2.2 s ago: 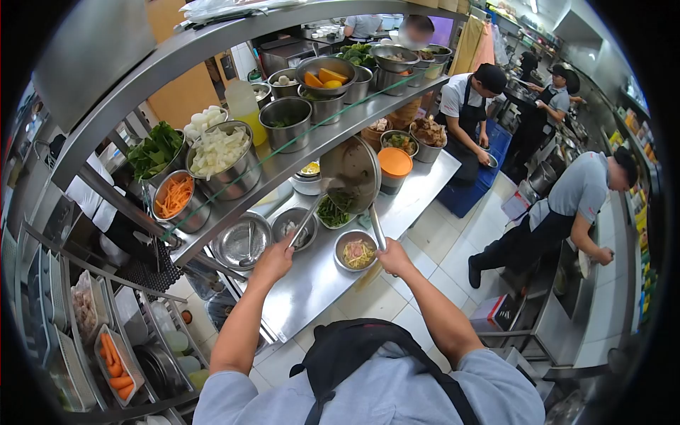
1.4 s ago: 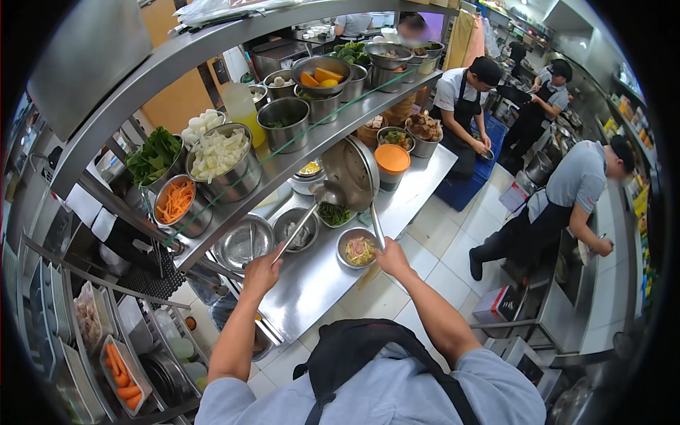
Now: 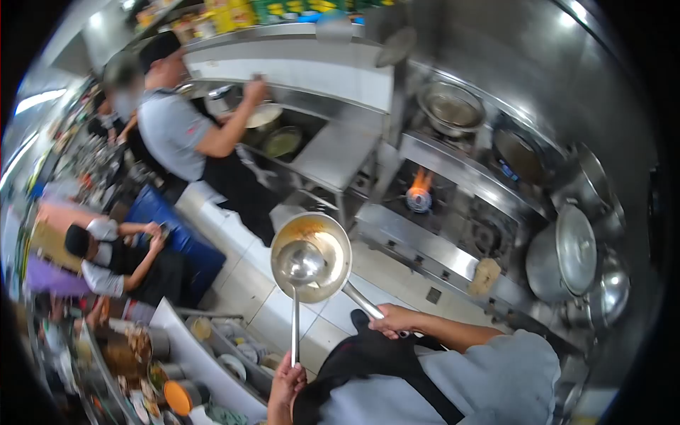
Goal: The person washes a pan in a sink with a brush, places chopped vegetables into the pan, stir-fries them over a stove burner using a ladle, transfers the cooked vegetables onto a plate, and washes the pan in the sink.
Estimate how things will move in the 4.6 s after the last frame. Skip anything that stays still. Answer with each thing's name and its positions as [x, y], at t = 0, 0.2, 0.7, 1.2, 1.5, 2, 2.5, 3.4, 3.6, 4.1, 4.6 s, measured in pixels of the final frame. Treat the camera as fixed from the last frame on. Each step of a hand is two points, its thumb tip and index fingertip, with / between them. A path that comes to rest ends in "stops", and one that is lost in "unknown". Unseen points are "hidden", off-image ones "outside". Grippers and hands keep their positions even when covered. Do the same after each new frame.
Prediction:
steel frying pan with metal handle: [311, 256] [335, 210] [333, 137] [293, 125] [287, 130] [281, 144] stops
steel ladle with wooden handle: [296, 308] [312, 262] [295, 169] [265, 132] [264, 131] [270, 134] [272, 127] [269, 118] [272, 127] [272, 131] [270, 126]
bamboo wok brush: hidden hidden hidden [254, 108] [254, 108] [254, 108] [254, 108] [254, 108] [254, 108] [249, 110] [269, 125]
left hand: [302, 366]/[295, 346] [304, 307]/[305, 291] [284, 190]/[292, 184] [268, 138]/[266, 140] [266, 137]/[264, 138] [274, 136]/[275, 138] [261, 102]/[261, 98] [247, 121]/[246, 120] [240, 116]/[239, 115] [243, 120]/[240, 120] [263, 132]/[261, 125]
right hand: [369, 328]/[375, 324] [373, 283]/[378, 280] [328, 182]/[334, 181] [280, 134]/[281, 136] [274, 137]/[273, 138] [290, 137]/[296, 140] [279, 127]/[275, 133] [271, 113]/[267, 117] [273, 131]/[273, 133] [276, 136]/[277, 134] [268, 135]/[273, 135]

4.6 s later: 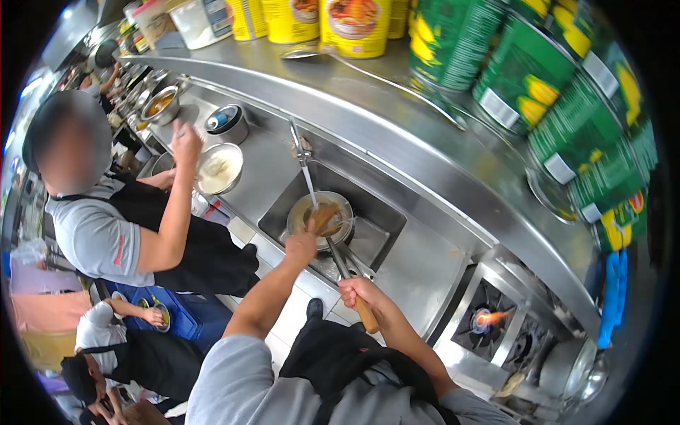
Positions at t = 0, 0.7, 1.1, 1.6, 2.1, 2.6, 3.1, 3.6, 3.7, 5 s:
steel ladle with wooden handle: [339, 261] [362, 240] [370, 236] [356, 229] [358, 243] [369, 240] [354, 249] [383, 267] [398, 292] [506, 349]
bamboo wok brush: [319, 223] [303, 206] [304, 199] [316, 195] [299, 196] [295, 191] [301, 200] [311, 216] [310, 220] [321, 235]
left hand: [310, 237]/[304, 218] [289, 226]/[284, 210] [291, 210]/[294, 201] [299, 205]/[297, 194] [292, 204]/[293, 204] [287, 207]/[285, 194] [298, 218]/[296, 201] [300, 230]/[306, 213] [296, 236]/[300, 216] [313, 238]/[312, 233]
right hand: [337, 282]/[349, 286] [368, 280]/[376, 273] [391, 269]/[396, 262] [373, 249]/[384, 245] [384, 262]/[388, 253] [397, 257]/[398, 249] [356, 269]/[349, 281] [389, 320]/[395, 314] [398, 340]/[405, 331] [395, 327]/[396, 319]

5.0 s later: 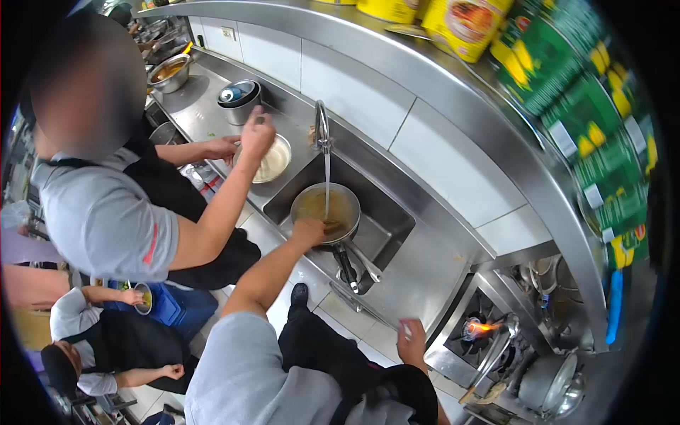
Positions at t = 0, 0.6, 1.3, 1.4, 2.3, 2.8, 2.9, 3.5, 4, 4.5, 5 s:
bamboo wok brush: [329, 227] [323, 205] [332, 212] [343, 213] [336, 196] [319, 222] [316, 227] [331, 220] [340, 228] [333, 212] [324, 226]
steel bowl of white batter: [267, 158] [267, 158] [267, 158] [267, 158] [267, 158] [345, 179] [366, 184] [437, 264] [443, 271] stops
left hand: [321, 230]/[320, 224] [322, 218]/[320, 219] [325, 221]/[325, 223] [334, 223]/[335, 223] [348, 208]/[344, 209] [320, 233]/[318, 224] [320, 234]/[317, 225] [324, 236]/[321, 225] [333, 239]/[332, 227] [334, 228]/[332, 224] [324, 239]/[321, 227]
right hand: [402, 328]/[403, 321] [343, 255]/[354, 262] [334, 265]/[345, 270] [333, 265]/[343, 269] [331, 273]/[339, 276] [377, 203]/[371, 201] [391, 210]/[389, 203] [444, 295]/[446, 285] [440, 297]/[444, 290] [369, 230]/[372, 237] [326, 207]/[330, 204]

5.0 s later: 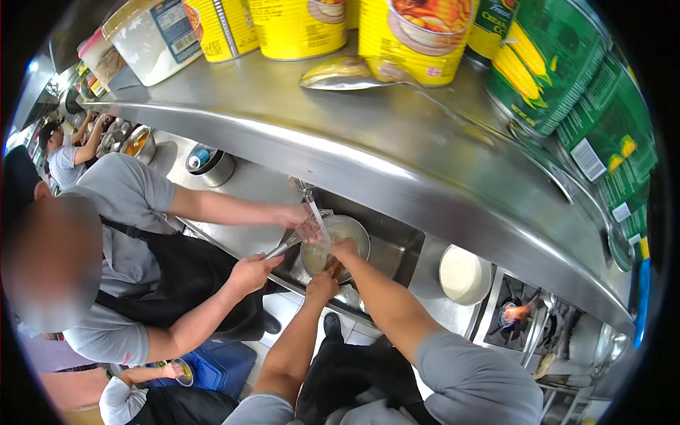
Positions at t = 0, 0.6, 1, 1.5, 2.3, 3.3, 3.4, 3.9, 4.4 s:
steel frying pan with metal handle: [336, 248] [335, 249] [358, 236] [359, 251] [357, 264] [363, 250] [366, 251] [355, 255] [352, 237]
bamboo wok brush: [333, 268] [343, 245] [334, 262] [341, 247] [362, 253] [363, 245] [348, 261] [334, 245] [342, 266]
left hand: [336, 282]/[330, 269] [340, 266]/[337, 263] [330, 285]/[330, 269] [333, 274]/[334, 259] [370, 270]/[366, 270] [353, 268]/[356, 256] [343, 281]/[347, 266] [331, 271]/[330, 253] [336, 284]/[337, 275]
right hand: [329, 246]/[333, 240] [355, 304]/[365, 307] [382, 309]/[387, 301] [385, 321]/[390, 320] [374, 335]/[382, 330] [382, 319]/[387, 318] [389, 319]/[393, 321] [378, 327]/[383, 327] [378, 317]/[380, 311]

